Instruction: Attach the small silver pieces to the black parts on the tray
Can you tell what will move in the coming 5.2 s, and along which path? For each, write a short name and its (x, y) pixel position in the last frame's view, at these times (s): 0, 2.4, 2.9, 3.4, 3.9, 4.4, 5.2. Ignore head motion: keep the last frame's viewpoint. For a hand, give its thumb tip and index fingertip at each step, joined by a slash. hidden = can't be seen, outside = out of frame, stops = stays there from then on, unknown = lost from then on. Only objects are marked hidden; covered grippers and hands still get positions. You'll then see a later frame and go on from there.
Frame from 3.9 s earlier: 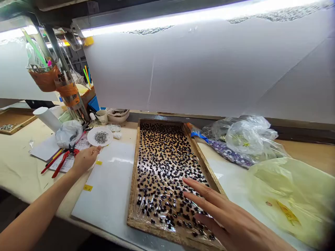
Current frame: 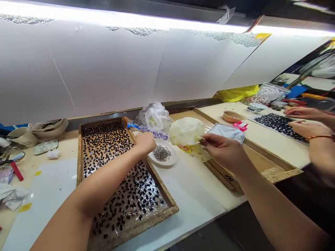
pale yellow plastic bag: (187, 135) hidden (176, 138) (175, 139) (169, 135) (163, 142) (166, 145)

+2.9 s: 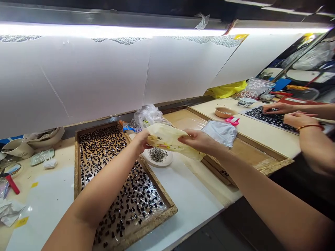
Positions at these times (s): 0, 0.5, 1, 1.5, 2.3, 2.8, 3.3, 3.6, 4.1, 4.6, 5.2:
pale yellow plastic bag: (170, 139) (169, 140) (163, 136) (158, 144) (161, 146) (163, 147) (166, 144) (169, 143) (173, 140) (177, 136) (153, 136)
left hand: (154, 129)/(155, 130) (157, 129)/(157, 131) (148, 125)/(149, 132) (151, 133)/(152, 132) (167, 133)/(165, 131) (170, 133)/(168, 132) (155, 126)/(157, 128) (154, 126)/(153, 127) (146, 124)/(146, 125) (163, 138)/(161, 139) (137, 147)/(134, 142)
right hand: (175, 139)/(176, 140) (171, 140)/(172, 140) (178, 138)/(175, 139) (171, 147)/(168, 151) (172, 150)/(168, 150) (172, 142)/(172, 135) (179, 134)/(174, 137) (179, 133)/(175, 135) unknown

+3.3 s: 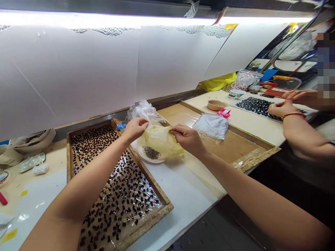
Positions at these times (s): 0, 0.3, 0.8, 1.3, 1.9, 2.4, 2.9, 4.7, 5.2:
pale yellow plastic bag: (160, 141) (163, 140) (166, 137) (170, 133) (145, 135) (158, 140) (154, 146) (9, 175) (3, 172)
left hand: (148, 124)/(150, 125) (147, 123)/(146, 124) (139, 122)/(139, 123) (156, 136)/(153, 137) (129, 147)/(126, 141) (147, 162)/(151, 145) (145, 150)/(146, 138) (11, 171)/(6, 167) (18, 176)/(16, 171)

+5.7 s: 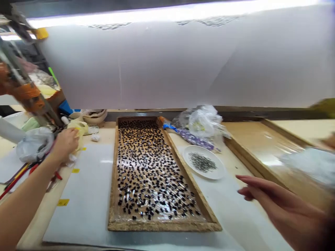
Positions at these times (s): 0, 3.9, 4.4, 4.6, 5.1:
white plastic bag with blue print: (35, 144) (91, 157) (102, 157) (107, 157) (123, 157)
left hand: (80, 137)/(79, 132) (82, 152)/(79, 153) unknown
right hand: (244, 182)/(239, 176) (219, 176)/(215, 173) (247, 178)/(242, 175) unknown

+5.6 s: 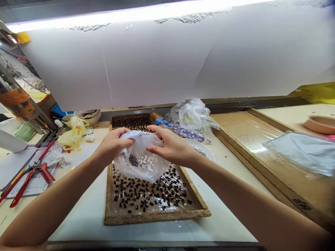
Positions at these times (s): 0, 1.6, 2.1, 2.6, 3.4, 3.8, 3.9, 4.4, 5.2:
white plastic bag with blue print: (141, 157) (209, 140) (212, 143) (213, 145) (202, 136) (146, 143) (121, 146) (43, 137) (44, 137)
right hand: (147, 147)/(145, 133) (237, 149)/(234, 147) (239, 153)/(236, 152) (239, 154)/(237, 155) (222, 138)/(224, 134) unknown

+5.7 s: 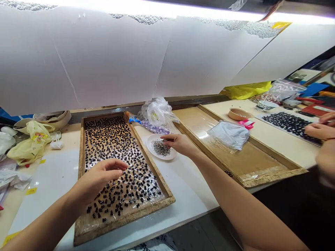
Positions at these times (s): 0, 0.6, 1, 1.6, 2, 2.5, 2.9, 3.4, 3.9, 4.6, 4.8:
pinch of small silver pieces: hidden (166, 142) (142, 146) (131, 162) (123, 174) (112, 191) (96, 185) (79, 180) (64, 175) (66, 177) (66, 178)
left hand: (124, 172)/(129, 168) (130, 156)/(134, 156) (127, 143)/(142, 150) (110, 173)/(117, 172) (110, 172)/(115, 173) (117, 177)/(119, 179) (120, 185)/(119, 188) (111, 183)/(110, 189) (69, 168)/(73, 162) (71, 169)/(72, 166) (71, 169)/(73, 167)
right hand: (164, 143)/(159, 139) (165, 141)/(164, 141) (144, 146)/(143, 146) (115, 194)/(108, 199) (114, 194)/(110, 198) (119, 181)/(113, 183) (120, 184)/(116, 190) (114, 184)/(110, 190) (104, 152)/(106, 155) (99, 155)/(98, 158) (104, 153)/(104, 156)

